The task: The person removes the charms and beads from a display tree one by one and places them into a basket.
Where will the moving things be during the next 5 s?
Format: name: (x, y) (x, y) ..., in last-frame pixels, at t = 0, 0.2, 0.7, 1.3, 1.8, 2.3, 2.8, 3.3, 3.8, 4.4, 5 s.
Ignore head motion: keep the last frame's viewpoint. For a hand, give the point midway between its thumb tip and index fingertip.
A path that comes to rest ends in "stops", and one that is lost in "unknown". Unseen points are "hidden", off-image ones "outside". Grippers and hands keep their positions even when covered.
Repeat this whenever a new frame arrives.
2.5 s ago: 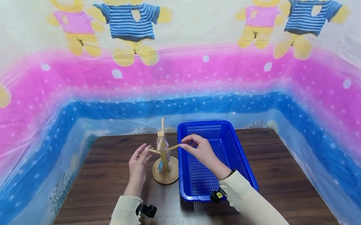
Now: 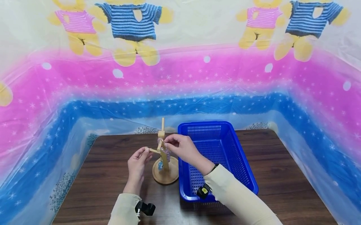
pale pink bead bracelet: (162, 146) (162, 147) (162, 150) (162, 153) (161, 154) (160, 156) (161, 156) (161, 160) (167, 163) (182, 160) (189, 154)
right hand: (163, 143) (162, 144) (160, 147) (161, 148) (160, 150) (159, 150) (160, 150) (160, 154) (167, 156) (180, 153) (187, 148)

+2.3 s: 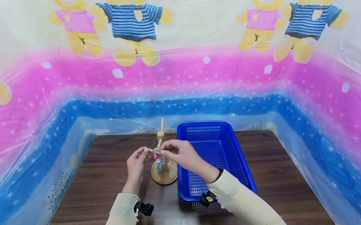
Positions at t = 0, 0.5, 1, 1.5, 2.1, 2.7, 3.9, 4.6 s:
pale pink bead bracelet: (160, 156) (160, 156) (160, 160) (166, 163) (181, 160) (188, 154) (191, 153) (196, 156)
right hand: (159, 150) (159, 150) (160, 154) (166, 156) (179, 154) (187, 148) (188, 147) (192, 150)

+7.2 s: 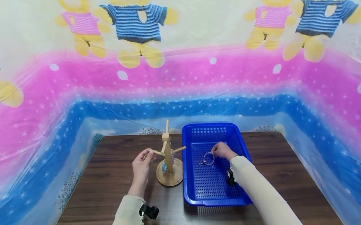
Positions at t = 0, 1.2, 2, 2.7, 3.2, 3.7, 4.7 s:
left hand: (152, 149) (150, 151) (150, 150) (150, 150) (151, 147) (157, 142) (139, 138)
right hand: (208, 152) (208, 156) (200, 144) (180, 147) (177, 154) (168, 162) (161, 164)

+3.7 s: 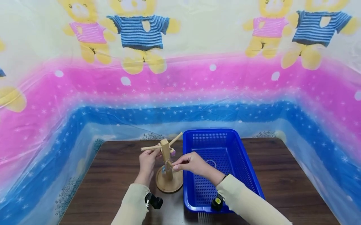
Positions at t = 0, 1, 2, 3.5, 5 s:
left hand: (159, 145) (141, 140) (142, 135) stops
right hand: (170, 164) (163, 166) (164, 164) (167, 160) (166, 165)

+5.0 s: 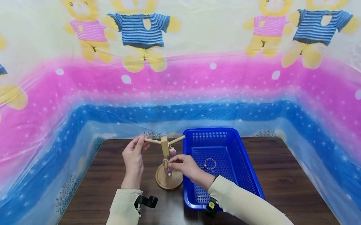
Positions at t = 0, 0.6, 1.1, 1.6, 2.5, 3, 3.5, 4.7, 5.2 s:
lilac bead bracelet with white charm: (167, 167) (167, 169) (166, 170) (166, 171) (167, 174) (174, 178) (186, 174) (203, 160) (202, 167)
right hand: (166, 162) (165, 164) (165, 165) (165, 166) (166, 168) (172, 172) (183, 169) (200, 155) (199, 162)

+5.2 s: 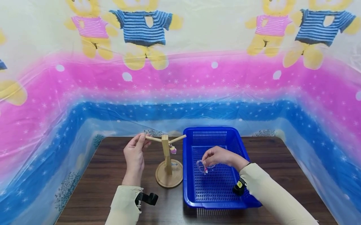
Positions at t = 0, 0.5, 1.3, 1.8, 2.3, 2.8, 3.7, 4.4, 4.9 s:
lilac bead bracelet with white charm: (202, 166) (200, 175) (199, 181) (200, 180) stops
right hand: (199, 160) (197, 168) (197, 174) (198, 172) (199, 171) stops

